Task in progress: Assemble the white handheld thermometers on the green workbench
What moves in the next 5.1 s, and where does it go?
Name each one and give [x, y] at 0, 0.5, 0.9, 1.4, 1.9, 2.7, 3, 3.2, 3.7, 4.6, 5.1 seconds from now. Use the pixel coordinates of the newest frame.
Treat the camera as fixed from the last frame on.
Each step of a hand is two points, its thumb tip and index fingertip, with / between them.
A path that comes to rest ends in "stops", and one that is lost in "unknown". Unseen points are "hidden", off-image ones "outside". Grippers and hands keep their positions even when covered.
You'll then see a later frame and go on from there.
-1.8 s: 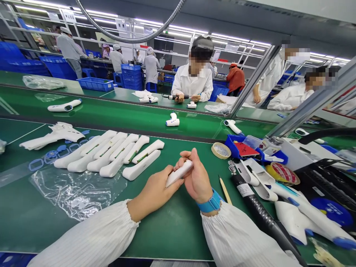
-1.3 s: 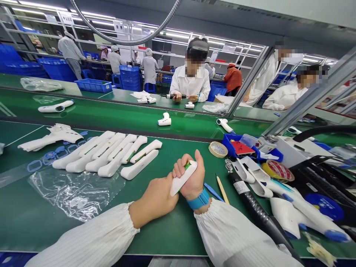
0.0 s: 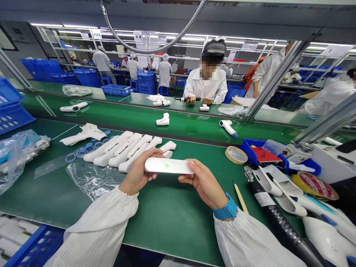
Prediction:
white handheld thermometer: [170, 166] [168, 164] [168, 164] [170, 166] [168, 169] [164, 181] [164, 185] [164, 184] [164, 182] [164, 178] [163, 176]
left hand: [155, 148]/[163, 152] [152, 144]/[157, 154] [152, 144]/[157, 153] [154, 145]/[159, 154] [153, 145]/[159, 157] [163, 186]/[163, 174] [163, 190]/[166, 176] [163, 187]/[166, 176] [164, 185]/[166, 173] [164, 184]/[166, 171] [150, 184]/[136, 156]
right hand: [188, 161]/[184, 162] [186, 163]/[183, 162] [186, 162]/[183, 163] [175, 175]/[177, 165] [170, 178]/[175, 164] [170, 185]/[167, 171] [169, 190]/[165, 176] [169, 187]/[166, 174] [169, 185]/[166, 173] [169, 183]/[167, 171] [172, 184]/[170, 173]

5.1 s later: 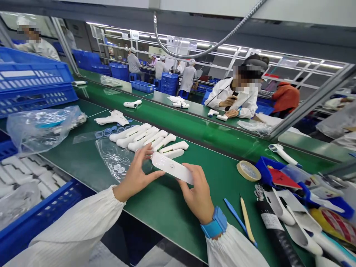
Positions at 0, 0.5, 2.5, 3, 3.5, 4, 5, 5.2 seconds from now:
white handheld thermometer: [172, 168] [172, 170] outside outside outside hidden hidden hidden
white handheld thermometer: [172, 154] [172, 154] [172, 154] [172, 154] [172, 154] [168, 156] [180, 161] [180, 164]
left hand: [163, 170]/[155, 144] [156, 152]/[169, 152] outside outside outside [166, 160]/[165, 154] [182, 151]/[181, 144] [184, 153]/[182, 147]
right hand: [181, 176]/[181, 165] [174, 180]/[175, 167] unknown

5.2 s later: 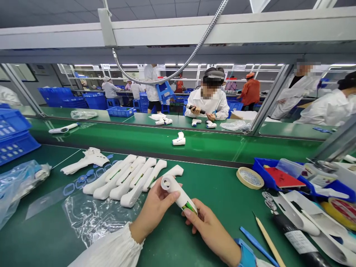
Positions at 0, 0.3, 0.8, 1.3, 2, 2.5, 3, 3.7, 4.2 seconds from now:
white handheld thermometer: [179, 195] [171, 201] [175, 215] [174, 215] [174, 220] stops
pair of green batteries: [189, 208] [169, 221] [166, 237] [164, 238] stops
left hand: [179, 190]/[176, 180] [182, 193]/[179, 186] [193, 209]/[190, 200] [194, 211]/[190, 204] [194, 216]/[191, 210] [194, 217]/[192, 211] [193, 216]/[191, 212] [193, 216]/[192, 210] [192, 215]/[193, 205]
right hand: [184, 207]/[184, 212] [191, 206]/[187, 197] [197, 202]/[193, 197] [197, 201]/[197, 207] [200, 203]/[198, 210] [199, 203]/[197, 210] [199, 204]/[197, 211] [199, 204]/[198, 211] [194, 208]/[197, 203]

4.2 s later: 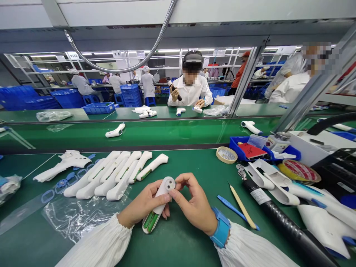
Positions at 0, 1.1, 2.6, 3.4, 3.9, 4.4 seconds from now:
white handheld thermometer: [159, 203] [153, 206] [154, 201] [189, 161] [196, 208] [195, 152]
black electric screwdriver: [274, 214] [274, 214] [274, 214] [274, 214] [274, 214] [307, 238]
pair of green batteries: [151, 222] [145, 221] [147, 217] [181, 164] [181, 164] [195, 163]
left hand: [173, 194]/[175, 187] [169, 202]/[171, 197] [169, 195]/[172, 188] [167, 188]/[168, 174] [183, 206]/[190, 188] [194, 159]/[191, 156]
right hand: [174, 188]/[176, 183] [171, 196]/[170, 196] [169, 199]/[172, 173] [194, 159]/[196, 155] [205, 209]/[200, 192] [302, 235]/[287, 222]

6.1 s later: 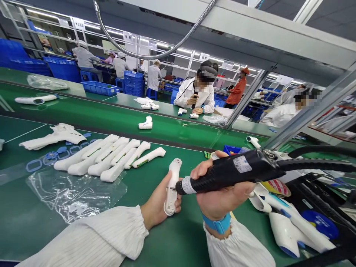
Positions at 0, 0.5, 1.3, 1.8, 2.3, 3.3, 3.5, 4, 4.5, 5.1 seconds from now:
white handheld thermometer: [172, 186] [172, 186] [173, 187] [174, 186] [170, 181] [167, 180] [169, 181] [181, 189] [216, 145] [186, 179]
black electric screwdriver: [229, 172] [228, 174] [237, 186] [260, 185] [265, 188] [245, 199] [279, 211] [335, 235] outside [266, 210]
left hand: [171, 171]/[181, 185] [170, 170]/[178, 185] [171, 172]/[183, 185] [179, 175]/[184, 180] [182, 183]/[179, 174] [179, 181]/[176, 172] [183, 182]/[179, 174] [198, 202]/[193, 187] [223, 146]/[222, 147] [196, 178]/[199, 183]
right hand: [255, 182]/[218, 154] [252, 187]/[218, 156] [260, 206]/[216, 172] [300, 206]/[237, 166] [316, 210]/[246, 168] [280, 226]/[222, 188] [342, 251]/[249, 188] unknown

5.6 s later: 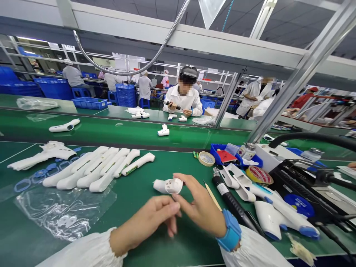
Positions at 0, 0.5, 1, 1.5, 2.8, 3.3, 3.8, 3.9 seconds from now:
white handheld thermometer: [168, 185] [169, 182] [172, 178] [168, 172] [162, 177] stops
blue plastic pry tool: hidden hidden hidden [195, 181] [186, 171] [180, 176] [176, 180] [179, 174]
left hand: [177, 195]/[180, 212] [175, 187]/[173, 178] [173, 179]/[171, 173] [171, 171]/[167, 170] [171, 173]/[166, 165] [165, 184]/[167, 167] [165, 182]/[170, 171] [166, 175]/[168, 167]
right hand: [177, 193]/[173, 176] [170, 192]/[170, 164] [176, 190]/[181, 159] [196, 181]/[194, 186] [184, 172]/[190, 183] [169, 168]/[179, 178] [172, 168]/[176, 187] [177, 166]/[179, 183]

